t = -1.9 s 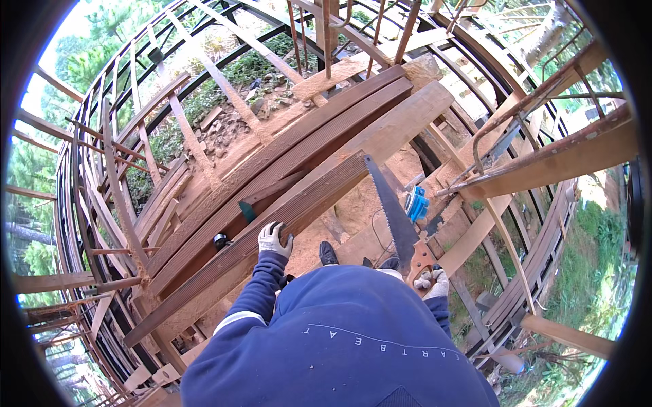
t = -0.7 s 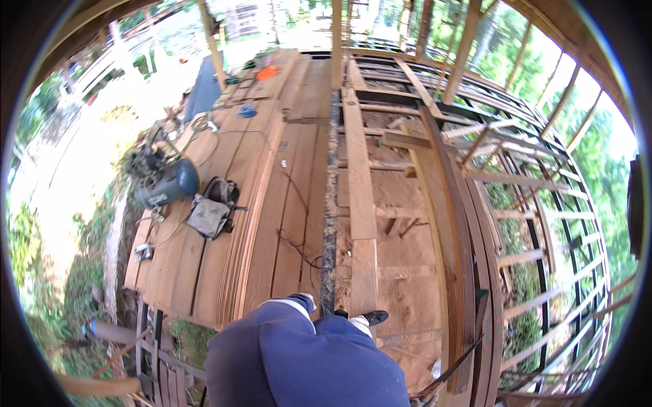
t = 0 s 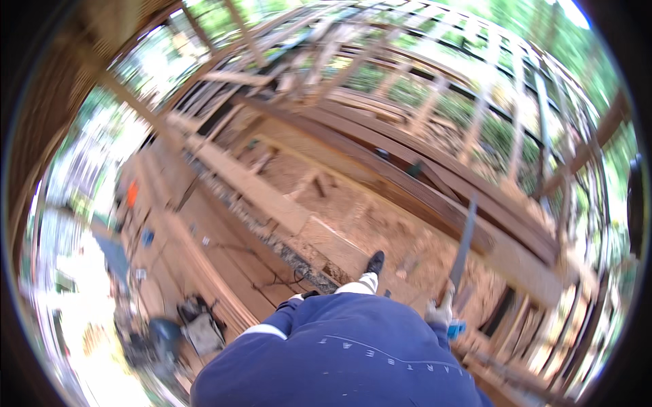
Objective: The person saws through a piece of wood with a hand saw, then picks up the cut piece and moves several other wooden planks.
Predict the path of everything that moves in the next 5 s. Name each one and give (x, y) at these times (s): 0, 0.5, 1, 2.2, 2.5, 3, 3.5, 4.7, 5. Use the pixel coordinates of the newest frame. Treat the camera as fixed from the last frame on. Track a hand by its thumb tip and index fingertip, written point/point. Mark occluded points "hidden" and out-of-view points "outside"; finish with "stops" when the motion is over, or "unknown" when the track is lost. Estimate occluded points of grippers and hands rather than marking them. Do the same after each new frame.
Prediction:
hand saw with wooden handle: (459, 263) (469, 278) (469, 277) (472, 281) (473, 284) (483, 344) hidden (397, 365) (403, 360)
dark brown grooved plank: (377, 175) (377, 175) (377, 175) (377, 175) (377, 175) (377, 175) hidden (484, 242) (482, 248)
left hand: (313, 299)/(306, 300) (335, 244)/(336, 246) (318, 257)/(319, 255) (322, 252)/(319, 253) (328, 253)/(327, 255) (357, 269)/(356, 266) (475, 266)/(492, 255) (486, 254)/(493, 239) (481, 254)/(487, 242)
right hand: (433, 303)/(450, 289) (436, 307)/(457, 297) (438, 308)/(457, 298) (438, 309)/(457, 299) (439, 313)/(459, 306) (443, 358)/(462, 357) (387, 376)/(386, 379) (368, 371)/(369, 376) (382, 367)/(385, 374)

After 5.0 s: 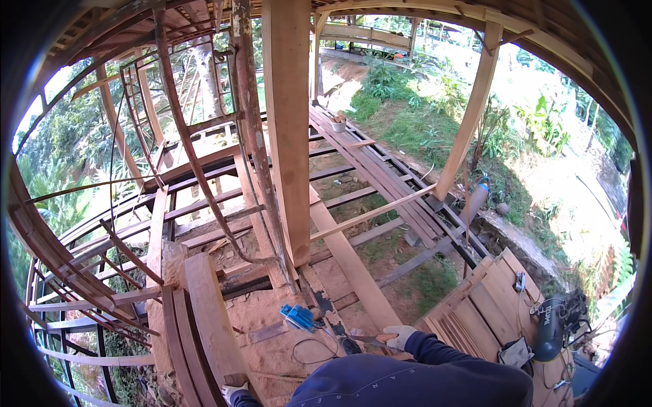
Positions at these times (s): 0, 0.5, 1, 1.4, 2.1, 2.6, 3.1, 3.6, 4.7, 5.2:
hand saw with wooden handle: (365, 339) (352, 329) (271, 332) (256, 349) (246, 366) (254, 367) (257, 366) (250, 369) (267, 362) (244, 371)
dark brown grooved plank: (236, 383) (231, 387) outside outside outside stops
left hand: (241, 381)/(227, 381) (235, 386)/(217, 387) (229, 388)/(223, 393) (219, 387)/(218, 392) (219, 385)/(220, 391) stops
right hand: (387, 342)/(385, 331) (374, 340)/(365, 327) (331, 337)/(316, 321) (299, 339)/(285, 328) (284, 351)/(264, 346) (294, 353)/(275, 346) (297, 355)/(280, 345) (291, 357)/(270, 349) (308, 351)/(295, 339) (283, 360)/(263, 352)

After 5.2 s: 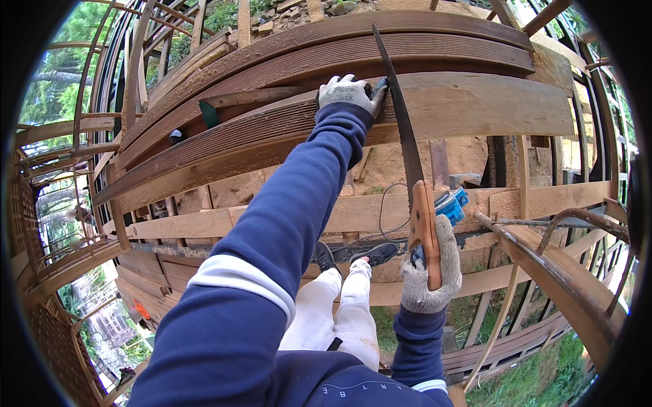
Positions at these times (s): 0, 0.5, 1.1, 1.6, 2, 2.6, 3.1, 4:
hand saw with wooden handle: (412, 161) (413, 196) (420, 208) (406, 127) (406, 154) (415, 200) stops
right hand: (415, 260)/(443, 220) (415, 305)/(442, 270) (420, 317)/(442, 285) (421, 219)/(440, 176) (411, 255)/(436, 216) (415, 301)/(441, 270) (414, 302)/(438, 270) (411, 295)/(439, 263)

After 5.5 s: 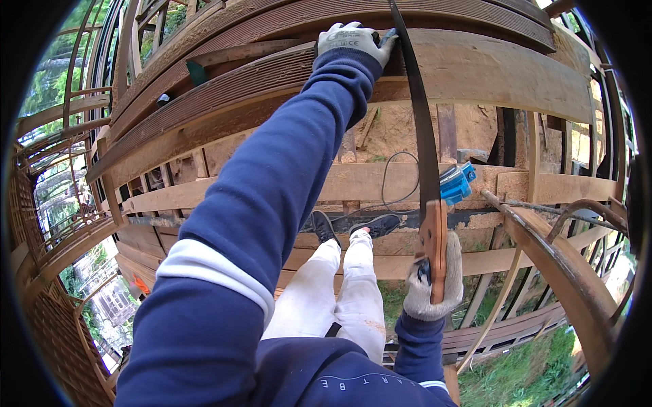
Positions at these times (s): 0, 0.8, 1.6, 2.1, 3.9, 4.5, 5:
hand saw with wooden handle: (427, 158) (426, 167) (422, 119) (421, 116) (419, 105) (425, 145) (424, 151)
left hand: (394, 36)/(368, 37) (387, 32)/(364, 33) (388, 31)/(365, 34) (390, 33)/(367, 35) (388, 31)/(365, 33) (383, 26)/(365, 32) (383, 26)/(366, 33)
right hand: (423, 265)/(450, 236) (420, 282)/(449, 250) (425, 217)/(452, 181) (426, 216)/(451, 180) (428, 198)/(456, 160) (420, 244)/(447, 214) (419, 252)/(448, 220)

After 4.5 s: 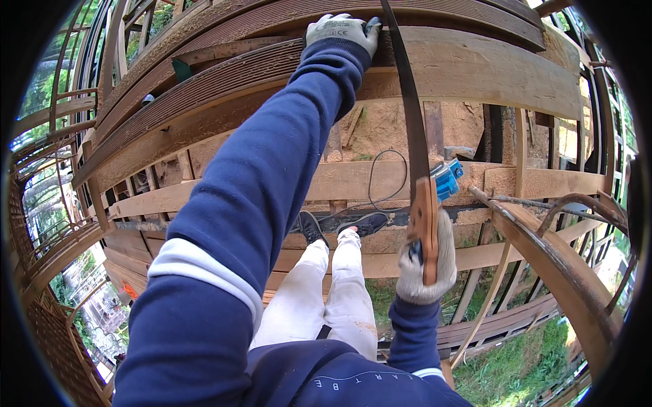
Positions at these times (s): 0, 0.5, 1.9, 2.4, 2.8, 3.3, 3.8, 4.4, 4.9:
hand saw with wooden handle: (417, 142) (416, 149) (413, 139) (416, 165) (414, 127) (415, 145) (413, 157) (416, 145) (415, 121)
right hand: (413, 243)/(440, 211) (413, 251)/(441, 218) (415, 241)/(439, 211) (416, 261)/(435, 234) (415, 238)/(438, 205) (414, 254)/(439, 219) (414, 260)/(438, 226) (415, 249)/(439, 213) (418, 229)/(447, 193)

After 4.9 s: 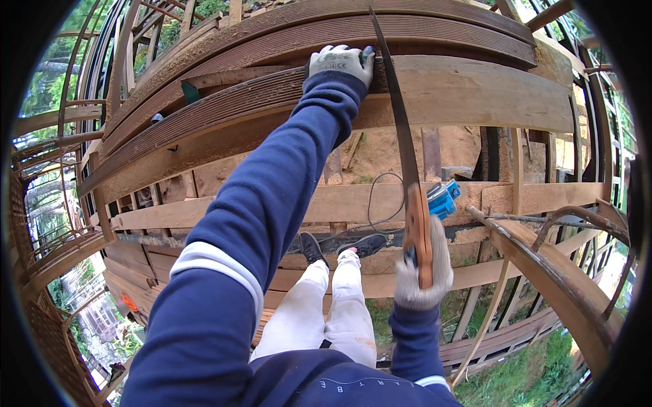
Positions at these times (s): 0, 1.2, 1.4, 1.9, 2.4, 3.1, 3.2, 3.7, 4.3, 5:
hand saw with wooden handle: (406, 150) (400, 143) (408, 150) (405, 146) (404, 137) (397, 121) (405, 178) (405, 177) (402, 126) (487, 197)
dark brown grooved plank: (227, 103) (220, 102) (224, 101) (222, 100) (223, 98) (222, 99) (223, 98) (221, 98) (226, 97) (192, 120)
left hand: (371, 52)/(354, 58) (367, 49)/(352, 58) (369, 49)/(354, 55) (370, 49)/(355, 56) (372, 49)/(357, 58) (369, 47)/(355, 52) (369, 48)/(354, 54) (366, 48)/(352, 56) (368, 48)/(356, 54) (319, 106)/(302, 58)
right hand: (409, 249)/(437, 215) (409, 240)/(432, 204) (415, 249)/(440, 214) (413, 243)/(434, 210) (411, 244)/(433, 211) (403, 233)/(431, 200) (416, 264)/(429, 237) (407, 276)/(427, 248) (404, 229)/(424, 199) (481, 312)/(508, 269)

